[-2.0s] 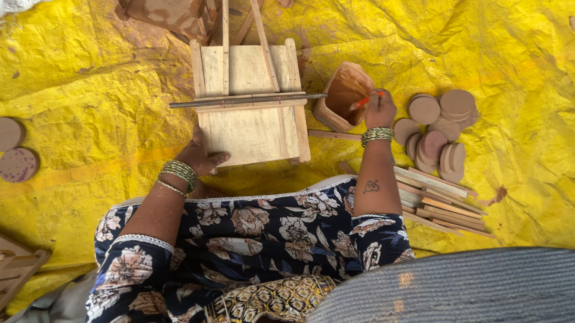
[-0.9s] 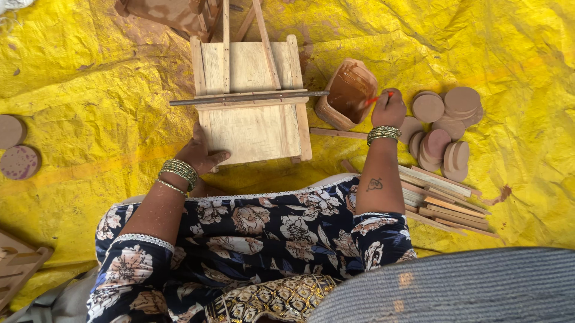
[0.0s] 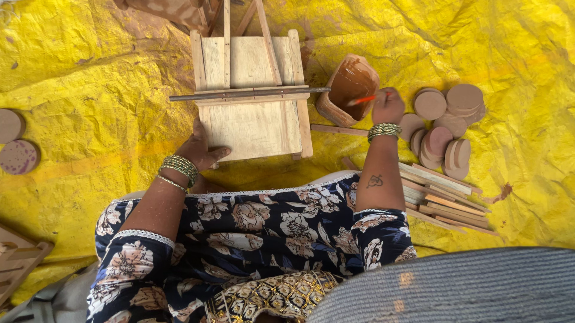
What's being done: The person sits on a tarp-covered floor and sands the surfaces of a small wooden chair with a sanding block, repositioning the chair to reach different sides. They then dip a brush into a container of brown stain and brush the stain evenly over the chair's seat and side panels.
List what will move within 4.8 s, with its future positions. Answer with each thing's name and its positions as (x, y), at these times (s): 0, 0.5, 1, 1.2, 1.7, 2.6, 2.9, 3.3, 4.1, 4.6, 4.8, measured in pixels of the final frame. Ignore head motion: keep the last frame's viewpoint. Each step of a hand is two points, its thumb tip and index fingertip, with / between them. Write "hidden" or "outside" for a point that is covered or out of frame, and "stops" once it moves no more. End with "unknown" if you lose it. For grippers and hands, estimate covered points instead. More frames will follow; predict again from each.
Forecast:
orange-handled paintbrush: (365, 100) (369, 102) (373, 105) (365, 91) (392, 84) (372, 97) (372, 97) (372, 98) (394, 103) (392, 105) (396, 92)
left hand: (230, 151)/(192, 118) (229, 152)/(191, 118) (228, 152)/(191, 119) (228, 151)/(190, 118) (232, 150)/(194, 117) (233, 150)/(196, 117) (233, 150)/(195, 117) (234, 150)/(195, 117) (257, 132)/(224, 97) (260, 127)/(229, 94) (258, 127)/(231, 99)
right hand: (382, 85)/(379, 85) (383, 86)/(383, 87) (385, 86)/(387, 89) (377, 83)/(375, 82) (418, 79)/(415, 78) (385, 76)/(388, 91) (386, 77)/(387, 91) (387, 76)/(385, 91) (413, 83)/(404, 93) (419, 89)/(407, 98) (427, 96)/(409, 100)

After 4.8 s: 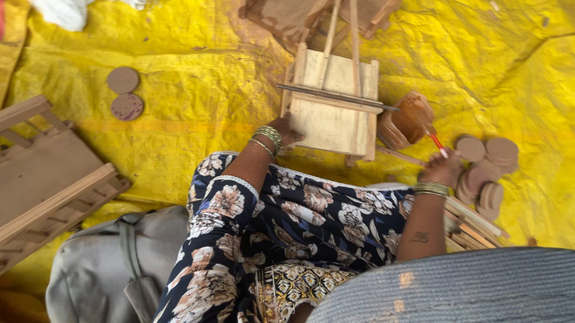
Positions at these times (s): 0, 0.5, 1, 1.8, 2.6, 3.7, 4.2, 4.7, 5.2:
orange-handled paintbrush: (434, 137) (316, 126) (377, 141) (299, 125) (376, 139) (373, 139) (300, 125) (324, 125) (382, 138)
left hand: (306, 139)/(286, 112) (301, 138)/(283, 126) (304, 137)/(286, 116) (285, 99)/(262, 89) (285, 105)/(262, 94) (282, 99)/(254, 87) stops
right hand: (463, 146)/(446, 147) (327, 135)/(326, 130) (382, 146)/(380, 141) (300, 145)/(303, 130) (365, 152)/(373, 143) (363, 153)/(374, 139) (300, 150)/(303, 132) (328, 147)/(329, 144) (380, 154)/(389, 143)

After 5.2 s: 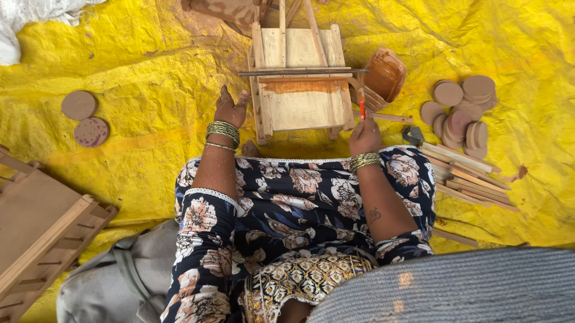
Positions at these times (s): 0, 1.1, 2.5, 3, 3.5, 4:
orange-handled paintbrush: (361, 103) (286, 118) (345, 110) (288, 106) (293, 119) (286, 124)
right hand: (363, 119)/(369, 107) (301, 135)/(301, 128) (340, 128)/(343, 130) (296, 119)/(295, 110) (297, 124)/(296, 121) (292, 131)/(290, 128)

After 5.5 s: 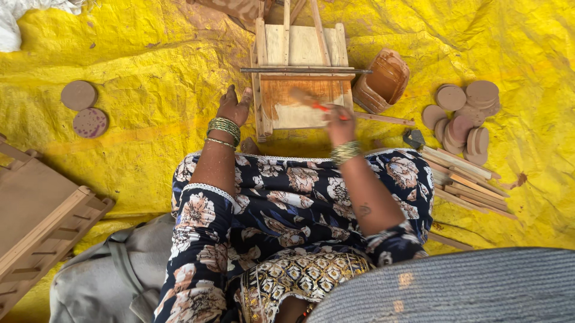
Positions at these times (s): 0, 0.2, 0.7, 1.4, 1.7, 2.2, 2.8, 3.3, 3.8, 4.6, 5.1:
orange-handled paintbrush: (317, 105) (365, 111) (279, 132) (365, 103) (355, 128) (345, 108) (349, 108) (346, 107) (361, 115) (398, 95) (397, 97)
left hand: (252, 88)/(229, 83) (254, 89)/(232, 84) (249, 91)/(225, 86) (252, 91)/(231, 86) (252, 93)/(229, 87) (248, 95)/(225, 89) (245, 99)/(221, 94) (244, 100)/(220, 94) (245, 100)/(223, 94) (264, 101)/(238, 91) (269, 110)/(245, 97)
right hand: (332, 104)/(326, 102) (375, 112)/(371, 112) (288, 140)/(287, 136) (366, 111)/(368, 106) (354, 135)/(355, 131) (343, 111)/(343, 106) (354, 106)/(352, 107) (348, 110)/(347, 111) (362, 120)/(359, 117) (396, 87)/(397, 85) (400, 87)/(400, 89)

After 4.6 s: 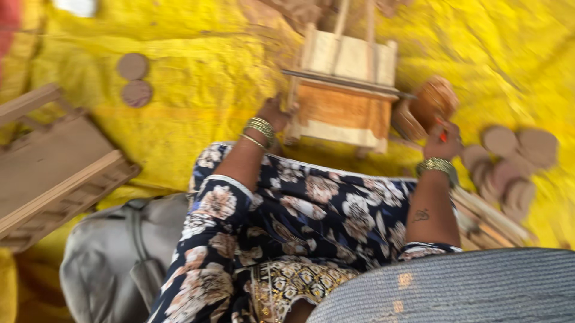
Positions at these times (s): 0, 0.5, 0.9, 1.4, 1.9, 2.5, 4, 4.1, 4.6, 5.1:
orange-handled paintbrush: (440, 126) (439, 127) (435, 131) (439, 130) (453, 132) (361, 130) (327, 125) (331, 123) (389, 139) (377, 145)
left hand: (300, 104)/(277, 89) (302, 113)/(282, 96) (303, 113)/(283, 96) (305, 114)/(285, 97) (306, 112)/(288, 93) (306, 104)/(289, 89) (304, 98)/(281, 84) stops
right hand: (440, 117)/(442, 115) (445, 117)/(445, 120) (441, 122)/(438, 125) (449, 121)/(446, 121) (471, 130)/(464, 137) (385, 123)/(377, 131) (329, 118)/(335, 130) (334, 114)/(338, 127) (405, 129)/(401, 135) (376, 141)/(376, 149)

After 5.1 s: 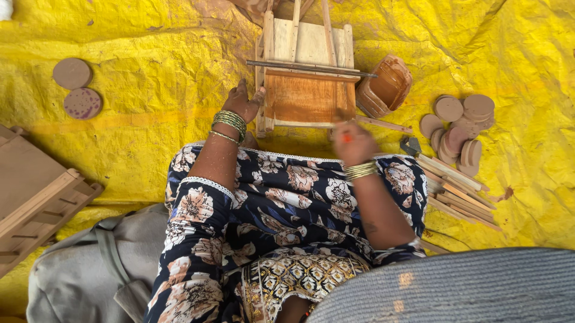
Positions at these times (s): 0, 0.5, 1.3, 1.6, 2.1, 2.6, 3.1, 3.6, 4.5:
orange-handled paintbrush: (344, 127) (295, 112) (302, 115) (360, 112) (295, 116) (369, 110) (300, 98) (344, 102) (291, 102)
right hand: (343, 123)/(344, 131) (300, 105)/(305, 117) (312, 111)/(314, 114) (359, 106)/(359, 110) (296, 119)/(297, 116) (366, 115)/(366, 113) (301, 106)/(301, 103) (336, 104)/(335, 103) (291, 103)/(293, 102)

